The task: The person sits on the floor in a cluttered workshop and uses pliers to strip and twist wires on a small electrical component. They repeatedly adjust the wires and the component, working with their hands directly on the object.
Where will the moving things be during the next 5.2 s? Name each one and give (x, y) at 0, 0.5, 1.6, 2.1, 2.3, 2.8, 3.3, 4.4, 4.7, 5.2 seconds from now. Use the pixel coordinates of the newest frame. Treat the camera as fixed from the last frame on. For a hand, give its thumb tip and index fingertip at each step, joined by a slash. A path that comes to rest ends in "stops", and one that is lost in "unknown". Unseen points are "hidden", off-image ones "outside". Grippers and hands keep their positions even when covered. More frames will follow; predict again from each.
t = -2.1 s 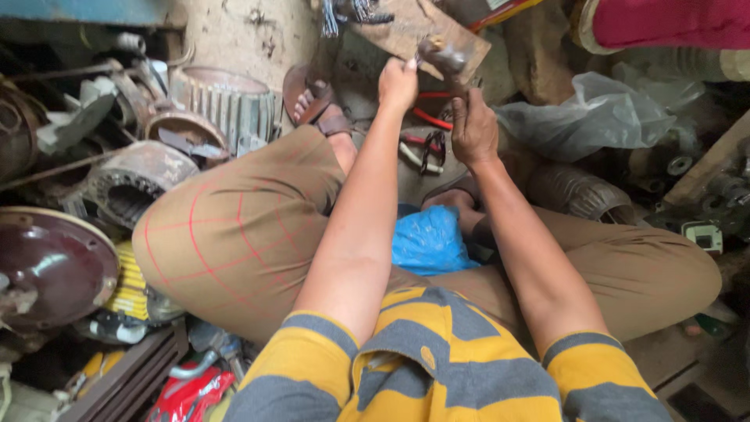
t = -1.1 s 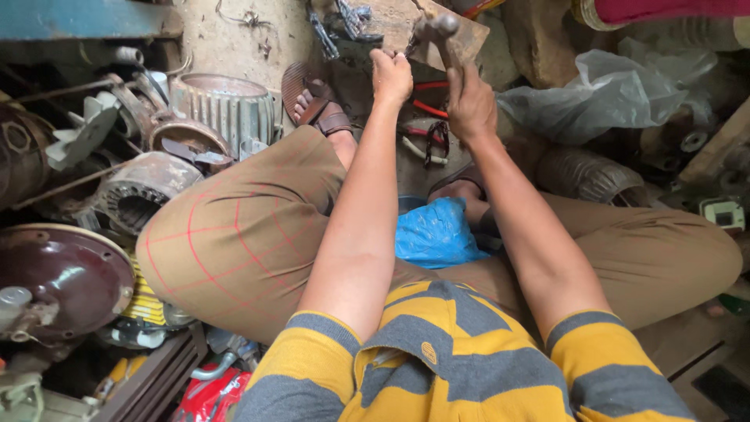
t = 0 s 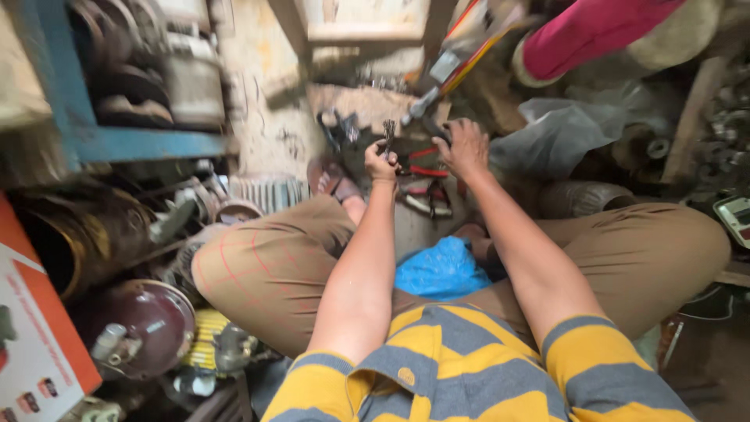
ball-peen hammer with dark handle: (438, 134) (450, 146) stops
bundle of dark copper wire: (388, 138) (475, 60) (542, 70) (533, 94) (528, 108) (533, 116) (534, 124) (529, 128) (527, 130) (521, 132)
left hand: (380, 130)/(387, 120) (476, 69)/(477, 56) (544, 88)/(538, 75) (530, 120)/(526, 100) (520, 126)/(521, 112) (526, 131)/(528, 119) (531, 139)/(532, 126) (529, 148)/(533, 136) (523, 148)/(528, 138) (518, 151)/(521, 141)
right hand: (430, 134)/(443, 118) (494, 68)/(497, 57) (607, 112)/(624, 80) (553, 142)/(609, 97) (547, 150)/(598, 111) (537, 150)/(577, 127) (551, 137)/(584, 137) (551, 142)/(586, 138) (547, 140)/(587, 133) (537, 137)/(567, 135)

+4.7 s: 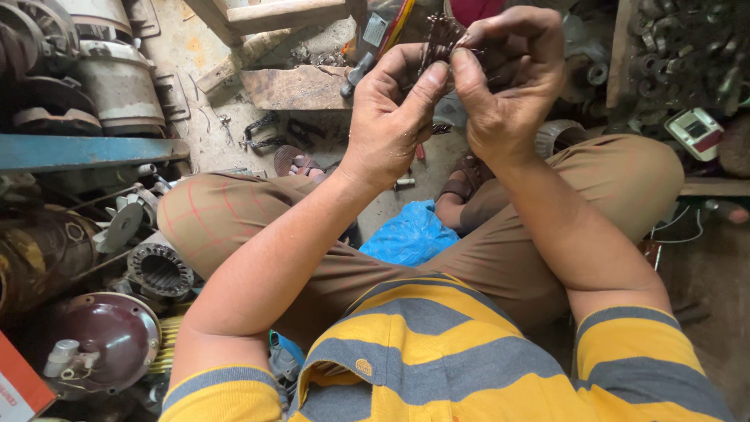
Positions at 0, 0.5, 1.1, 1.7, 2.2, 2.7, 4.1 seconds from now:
bundle of dark copper wire: (439, 49) (436, 54) (437, 57) (424, 55) (424, 55) (416, 64) (419, 66)
left hand: (438, 69)/(445, 60) (435, 73)/(439, 65) (428, 76)/(433, 69) (439, 73)/(440, 70) (430, 75)/(431, 69) (410, 67)/(416, 65) (422, 77)/(423, 72)
right hand: (461, 57)/(497, 38) (454, 57)/(480, 47) (460, 65)/(490, 56) (463, 67)/(483, 41) (456, 66)/(482, 59) (445, 70)/(474, 59) (448, 77)/(470, 48)

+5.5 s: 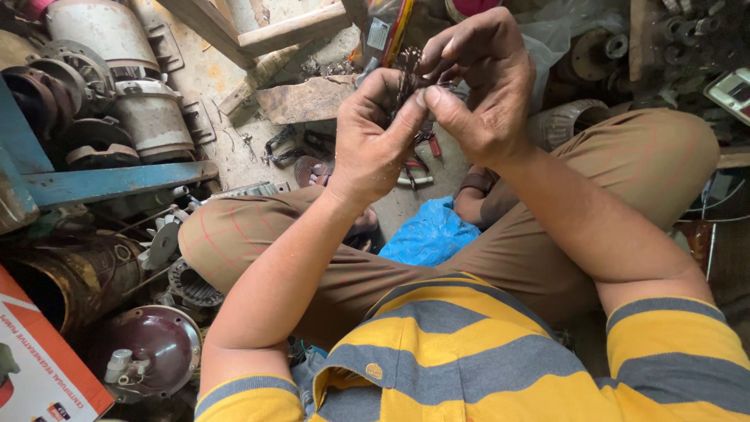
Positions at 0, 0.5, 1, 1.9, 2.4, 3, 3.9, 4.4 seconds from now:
bundle of dark copper wire: (412, 80) (409, 64) (425, 57) (423, 90) (408, 67) (410, 73) (417, 79) (413, 72)
left hand: (424, 95)/(423, 91) (403, 77)/(401, 73) (424, 71)/(425, 65) (398, 70)/(406, 79) (415, 77)/(419, 81) (417, 93)/(423, 90) (428, 100)/(426, 96) (417, 85)/(409, 79)
right hand: (433, 90)/(461, 53) (437, 75)/(474, 43) (446, 70)/(458, 45) (455, 80)/(480, 79) (442, 64)/(464, 38) (441, 84)/(477, 62) (447, 100)/(468, 51) (445, 76)/(465, 41)

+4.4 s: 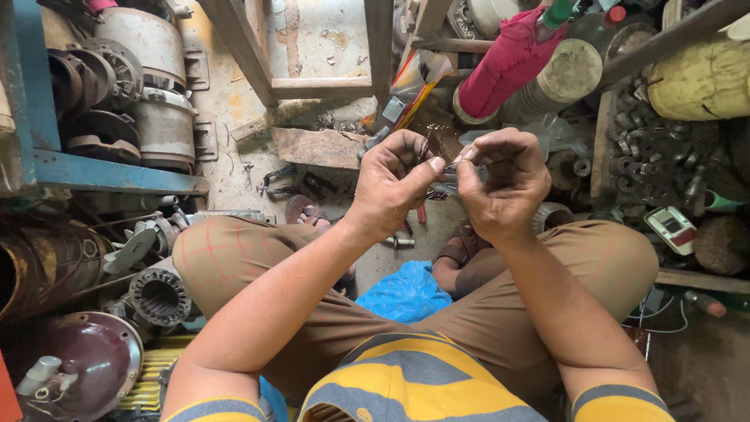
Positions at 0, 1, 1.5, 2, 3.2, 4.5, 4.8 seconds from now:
bundle of dark copper wire: (436, 152) (444, 151) (443, 152) (446, 167) (428, 164) (435, 163) (437, 165)
left hand: (437, 163)/(430, 157) (442, 169)/(444, 156) (421, 158)/(433, 152) (433, 161)/(431, 155) (420, 170)/(418, 165) (434, 169)/(439, 166) (437, 171)/(441, 168)
right hand: (461, 162)/(484, 141) (460, 168)/(487, 121) (457, 161)/(486, 129) (462, 169)/(490, 139) (443, 174)/(455, 142) (452, 165)/(469, 156) (455, 165)/(469, 147)

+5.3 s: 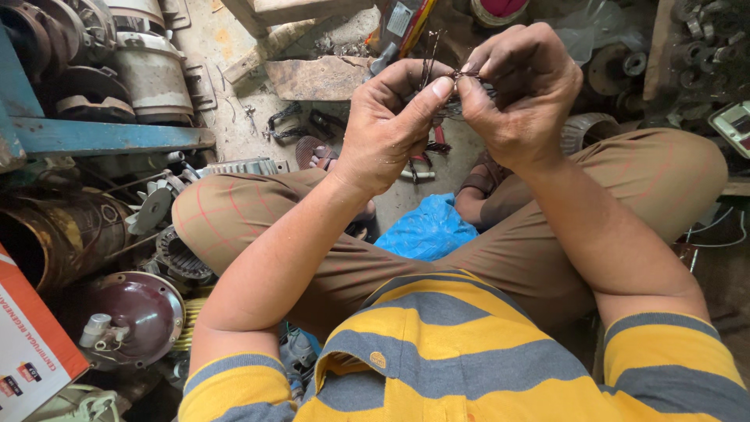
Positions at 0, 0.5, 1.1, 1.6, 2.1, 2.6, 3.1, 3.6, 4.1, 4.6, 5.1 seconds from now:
bundle of dark copper wire: (445, 77) (450, 75) (455, 78) (460, 72) (462, 72) (458, 77) (464, 81) (468, 78) (471, 79) (463, 83) (465, 85)
left hand: (443, 85)/(451, 82) (446, 84)/(452, 82) (445, 82)/(448, 78) (445, 75)/(447, 79) (448, 77)/(448, 79) (445, 78)/(446, 80) (452, 84)/(447, 84) (461, 86)/(455, 81) (458, 89)/(452, 84) (452, 90)/(448, 90) (446, 94)/(443, 91)
right hand: (468, 79)/(494, 68) (467, 74)/(493, 60) (471, 79)/(504, 33) (476, 76)/(497, 35) (478, 77)/(495, 34) (473, 80)/(489, 36) (472, 78)/(484, 63) (478, 81)/(483, 63) (479, 84)/(495, 47) (473, 90)/(485, 52) (468, 95)/(476, 55)

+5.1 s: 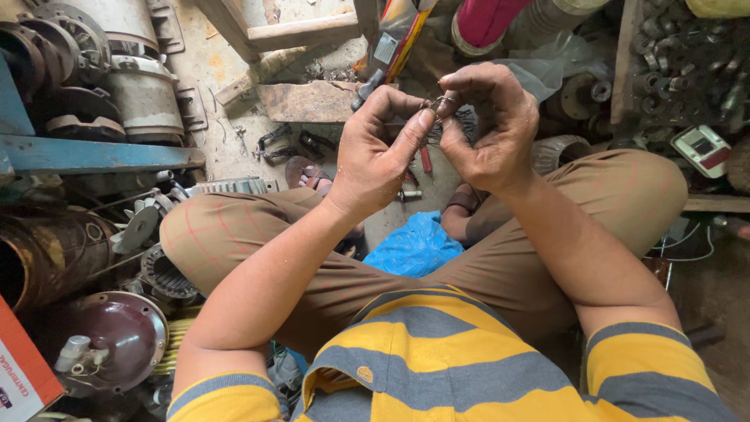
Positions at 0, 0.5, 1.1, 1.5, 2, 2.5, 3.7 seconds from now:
bundle of dark copper wire: (444, 110) (441, 109) (443, 116) (444, 118) (431, 103) (406, 84) (392, 104)
left hand: (427, 118)/(424, 115) (427, 118)/(426, 116) (427, 124)/(427, 120) (429, 127)/(429, 121) (421, 107)/(419, 104) (420, 87)/(416, 76) (339, 48)/(385, 105)
right hand: (448, 119)/(453, 83) (447, 115)/(456, 84) (452, 125)/(446, 85) (453, 124)/(445, 83) (438, 105)/(437, 70) (414, 95)/(408, 41) (392, 132)/(406, 149)

